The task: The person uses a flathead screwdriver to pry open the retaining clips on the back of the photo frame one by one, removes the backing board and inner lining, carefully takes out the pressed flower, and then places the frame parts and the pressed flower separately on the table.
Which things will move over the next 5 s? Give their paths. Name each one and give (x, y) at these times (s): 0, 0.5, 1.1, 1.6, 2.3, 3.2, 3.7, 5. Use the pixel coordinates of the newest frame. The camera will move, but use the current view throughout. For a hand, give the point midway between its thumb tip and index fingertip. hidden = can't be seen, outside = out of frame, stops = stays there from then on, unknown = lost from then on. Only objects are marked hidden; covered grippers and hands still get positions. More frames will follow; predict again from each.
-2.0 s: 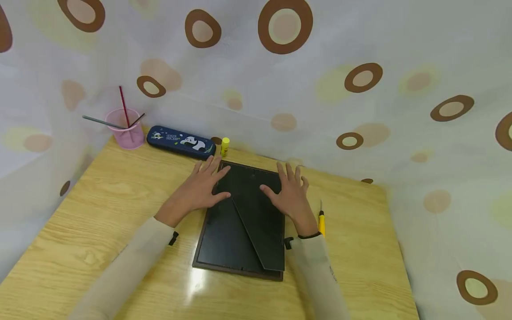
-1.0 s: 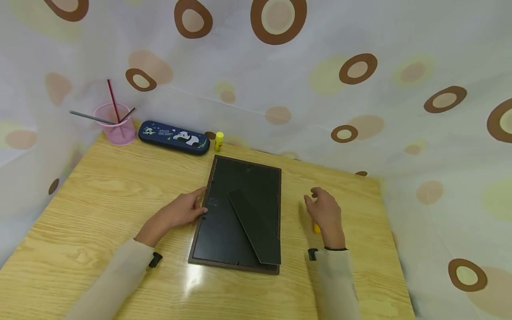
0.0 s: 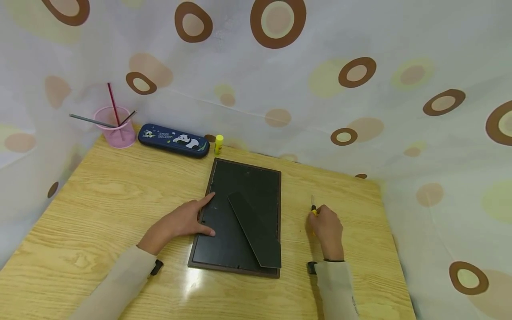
yellow-handled flathead screwdriver: (314, 212) (297, 200) (263, 187) (255, 186) (253, 184) (252, 182) (253, 179) (255, 162)
right hand: (318, 211) (300, 199) (268, 189) (261, 186) (260, 186) (257, 183) (261, 180) (264, 167)

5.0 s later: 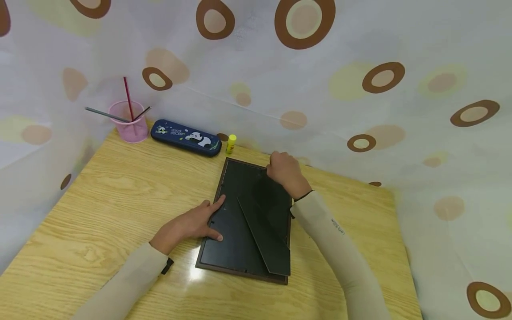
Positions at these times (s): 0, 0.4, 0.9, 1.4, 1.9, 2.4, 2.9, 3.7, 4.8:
yellow-handled flathead screwdriver: (270, 165) (270, 161) (268, 159) (268, 158) (267, 158) (267, 159) (271, 162) (252, 179) (245, 183)
right hand: (276, 169) (279, 163) (271, 160) (270, 157) (270, 156) (271, 157) (277, 159) (260, 178) (253, 183)

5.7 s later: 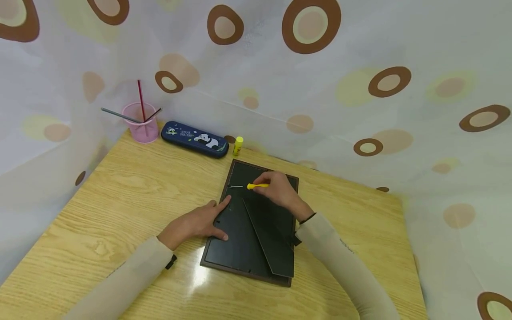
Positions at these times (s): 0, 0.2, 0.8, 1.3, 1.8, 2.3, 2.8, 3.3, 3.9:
yellow-handled flathead screwdriver: (251, 186) (250, 187) (249, 188) (247, 183) (245, 180) (238, 173) (234, 169) stops
right hand: (259, 187) (259, 188) (258, 189) (255, 184) (252, 181) (244, 173) (238, 171) stops

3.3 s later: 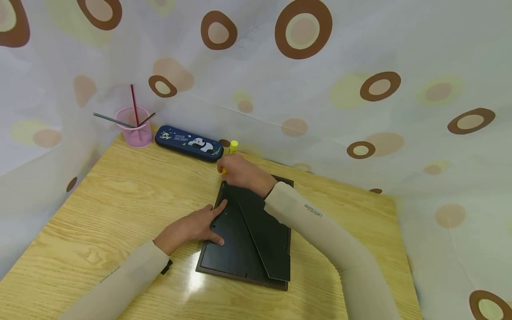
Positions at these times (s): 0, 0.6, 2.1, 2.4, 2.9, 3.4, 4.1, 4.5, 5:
yellow-handled flathead screwdriver: (224, 172) (225, 172) (248, 189) (247, 209) (240, 226) (237, 227) (235, 227) (236, 226) (237, 230)
left hand: (233, 218) (233, 217) (231, 218) (228, 220) (222, 230) stops
right hand: (227, 175) (229, 175) (255, 190) (255, 209) (249, 228) (246, 229) (246, 228) (248, 228) (248, 234)

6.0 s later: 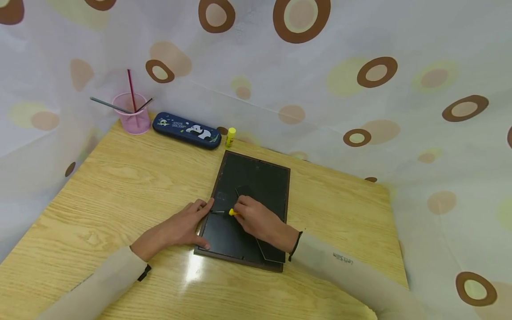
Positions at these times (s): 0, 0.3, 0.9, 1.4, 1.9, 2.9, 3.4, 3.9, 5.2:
yellow-handled flathead screwdriver: (232, 212) (232, 211) (227, 207) hidden hidden hidden hidden (223, 207) (254, 219)
right hand: (242, 215) (241, 213) (235, 204) (227, 201) (219, 203) (213, 204) (221, 204) (229, 208) (259, 215)

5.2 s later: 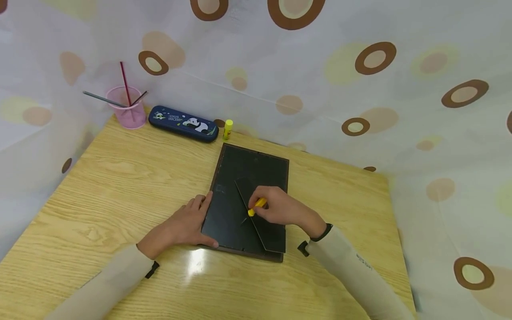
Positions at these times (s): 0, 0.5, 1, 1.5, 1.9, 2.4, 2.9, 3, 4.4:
yellow-handled flathead screwdriver: (253, 212) (257, 214) (256, 217) (254, 221) (252, 221) (250, 221) (250, 221) (251, 222) (246, 238)
right hand: (259, 208) (264, 210) (264, 206) (260, 209) (257, 209) (254, 209) (254, 209) (254, 210) (249, 229)

